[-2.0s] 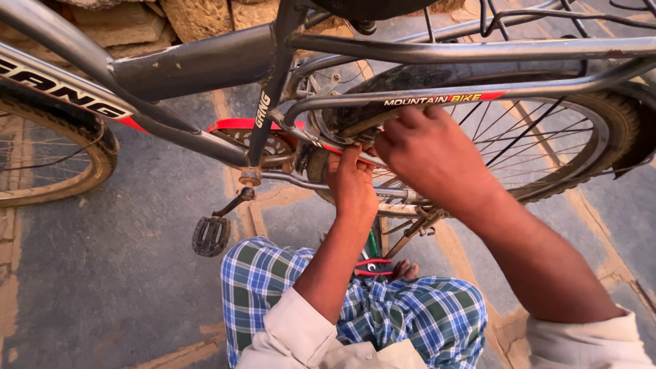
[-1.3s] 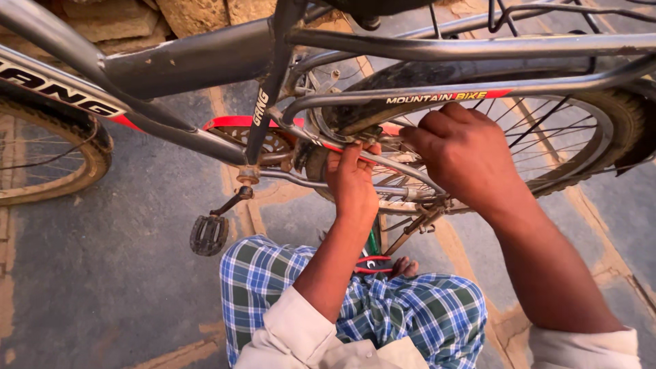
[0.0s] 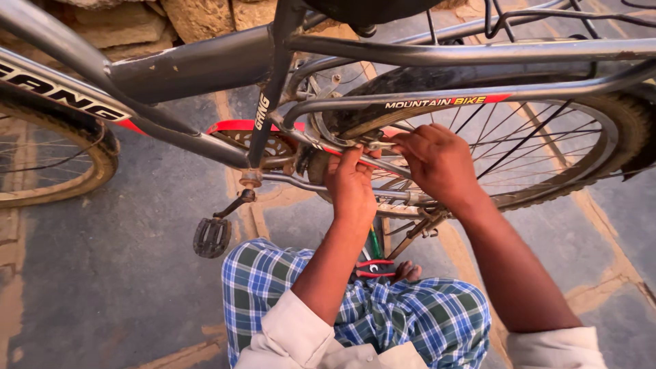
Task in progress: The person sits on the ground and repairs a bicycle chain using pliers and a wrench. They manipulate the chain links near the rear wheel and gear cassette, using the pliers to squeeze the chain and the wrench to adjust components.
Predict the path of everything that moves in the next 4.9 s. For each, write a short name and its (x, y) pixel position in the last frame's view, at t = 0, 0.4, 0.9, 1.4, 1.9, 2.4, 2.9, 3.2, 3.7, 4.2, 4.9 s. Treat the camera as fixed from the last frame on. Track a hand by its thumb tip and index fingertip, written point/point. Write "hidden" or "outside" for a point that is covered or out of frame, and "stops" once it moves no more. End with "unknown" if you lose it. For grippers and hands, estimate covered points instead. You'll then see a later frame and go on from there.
small silver wrench: (381, 146) (383, 148) (393, 154) (402, 158) (426, 156) (397, 169) (452, 187) (455, 186) (425, 167) (376, 260) (445, 249)
grey mountain bicycle: (262, 113) (262, 113) (262, 113) (262, 113) (262, 113) (262, 113) (267, 104) (265, 92) (267, 96) (268, 98) (268, 91)
bicycle rear wheel: (474, 141) (474, 141) (474, 141) (474, 141) (474, 141) (474, 141) (474, 141) (474, 141) (481, 152) (472, 149) (448, 149)
left hand: (358, 147)/(356, 143) (358, 146)/(355, 144) (348, 160)/(338, 152) (345, 173)/(322, 153) (361, 183)/(332, 146) (294, 165)/(284, 155) (258, 78)/(258, 67) (250, 74)/(252, 66) (258, 75)/(260, 64) (255, 76)/(259, 73) (253, 78)/(259, 80)
right hand: (400, 148)/(395, 139) (399, 150)/(395, 143) (407, 158)/(409, 149) (393, 155)/(392, 144) (412, 145)/(403, 133) (405, 159)/(400, 139) (443, 167)/(433, 153) (446, 167)/(435, 154) (428, 158)/(445, 128) (379, 236)/(371, 220) (438, 238)/(431, 231)

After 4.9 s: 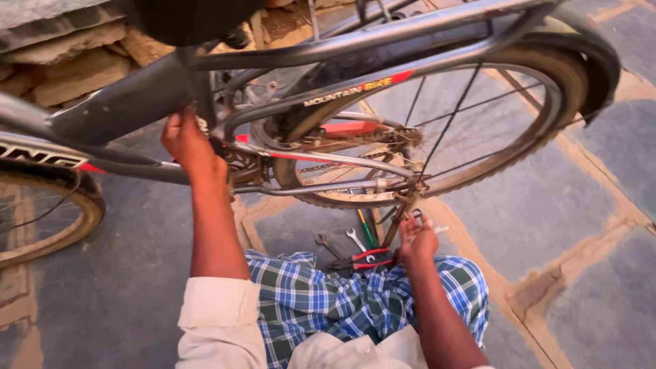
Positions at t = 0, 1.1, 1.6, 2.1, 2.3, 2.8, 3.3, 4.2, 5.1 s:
small silver wrench: (439, 230) hidden (413, 141) (372, 161) (438, 207) (341, 239) (342, 259) (337, 237) (333, 211)
grey mountain bicycle: (208, 115) (201, 118) (203, 117) (205, 112) (210, 122) (202, 122) (202, 120) (206, 133) (207, 140)
left hand: (190, 105)/(197, 106) (183, 104)/(192, 104) (186, 101)/(194, 98) (189, 97)/(197, 100) (194, 100)/(198, 94) (184, 99)/(189, 95) (188, 108)/(190, 103) (202, 158)/(197, 155) (325, 205)/(322, 185)
right hand: (429, 220)/(422, 214) (488, 174)/(492, 166) (398, 132)/(423, 102) (372, 163)/(364, 150) (421, 199)/(412, 183) (346, 243)/(338, 220) (345, 262)/(340, 250) (344, 234)/(334, 207) (345, 214)/(342, 196)

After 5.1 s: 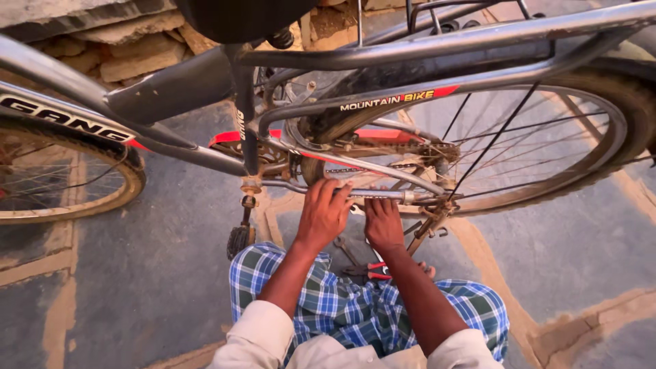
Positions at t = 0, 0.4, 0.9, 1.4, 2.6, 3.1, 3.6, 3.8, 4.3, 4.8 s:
small silver wrench: (357, 210) (368, 256) (355, 266) (355, 264) (358, 233) (358, 252) (371, 190) (358, 152) (345, 157) (342, 157)
left hand: (350, 203)/(349, 183) (339, 204)/(337, 187) (297, 170)/(294, 166) (213, 91)/(221, 94) (352, 185)/(341, 164) (354, 185)/(354, 178) (352, 183)/(350, 182) (352, 186)/(350, 183) (356, 182)/(352, 174) (357, 185)/(351, 187)
right hand: (369, 215)/(368, 196) (376, 269)/(376, 243) (366, 274)/(356, 259) (364, 270)/(354, 258) (367, 239)/(357, 217) (364, 259)/(360, 245) (363, 174)/(368, 161) (353, 151)/(358, 131) (342, 151)/(344, 136) (345, 154)/(344, 141)

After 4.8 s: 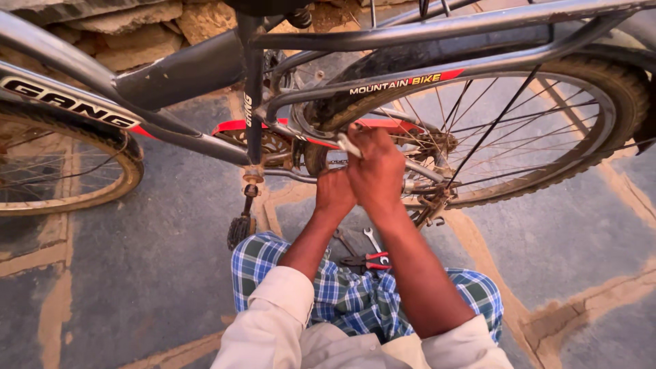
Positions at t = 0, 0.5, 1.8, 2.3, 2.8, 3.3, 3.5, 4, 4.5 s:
small silver wrench: (350, 147) (348, 143) (374, 133) (370, 130) (368, 128) (369, 126) (366, 128) (369, 130) (366, 134)
right hand: (352, 144)/(352, 131) (349, 145)/(348, 132) (349, 142)/(367, 124) (346, 141)/(365, 128) (347, 136)/(364, 124) (348, 135)/(366, 122) (348, 138)/(364, 122) stops

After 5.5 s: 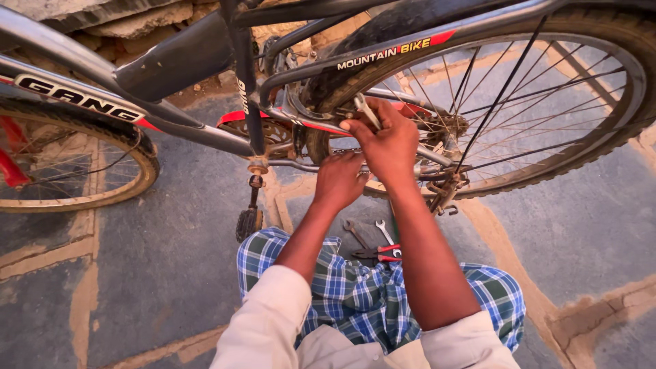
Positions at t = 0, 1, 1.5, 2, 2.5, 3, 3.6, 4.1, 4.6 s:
small silver wrench: (367, 111) (366, 115) (352, 112) (352, 114) (355, 112) (355, 111) stops
left hand: (367, 176)/(363, 161) (342, 126)/(306, 39) (334, 129)/(310, 75) (327, 146)/(310, 133) (377, 176)/(362, 147) (376, 187)/(376, 160) (380, 181)/(380, 156) (382, 182)/(375, 155) (376, 180)/(371, 162)
right hand: (347, 121)/(362, 102) (342, 131)/(372, 83) (343, 135)/(347, 89) (340, 130)/(347, 92) (334, 134)/(342, 93) (334, 135)/(342, 95) (338, 137)/(346, 91) (341, 132)/(350, 86) (337, 129)/(348, 87)

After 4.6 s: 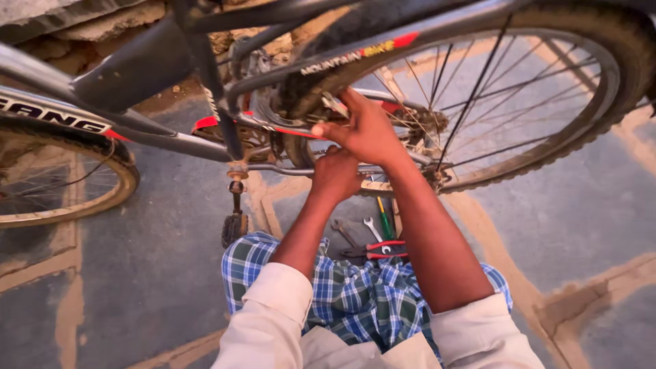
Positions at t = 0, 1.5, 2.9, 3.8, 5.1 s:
small silver wrench: (335, 106) (356, 121) (344, 110) (339, 106) (338, 103)
grey mountain bicycle: (216, 103) (248, 129) (243, 120) (229, 107) (222, 102)
left hand: (361, 178)/(355, 159) (357, 167)/(361, 166) (356, 169)/(361, 161) (354, 169)/(363, 146) (356, 172)/(357, 156)
right hand: (314, 131)/(324, 85) (331, 148)/(341, 106) (316, 141)/(325, 106) (318, 129)/(322, 94) (315, 123)/(321, 87)

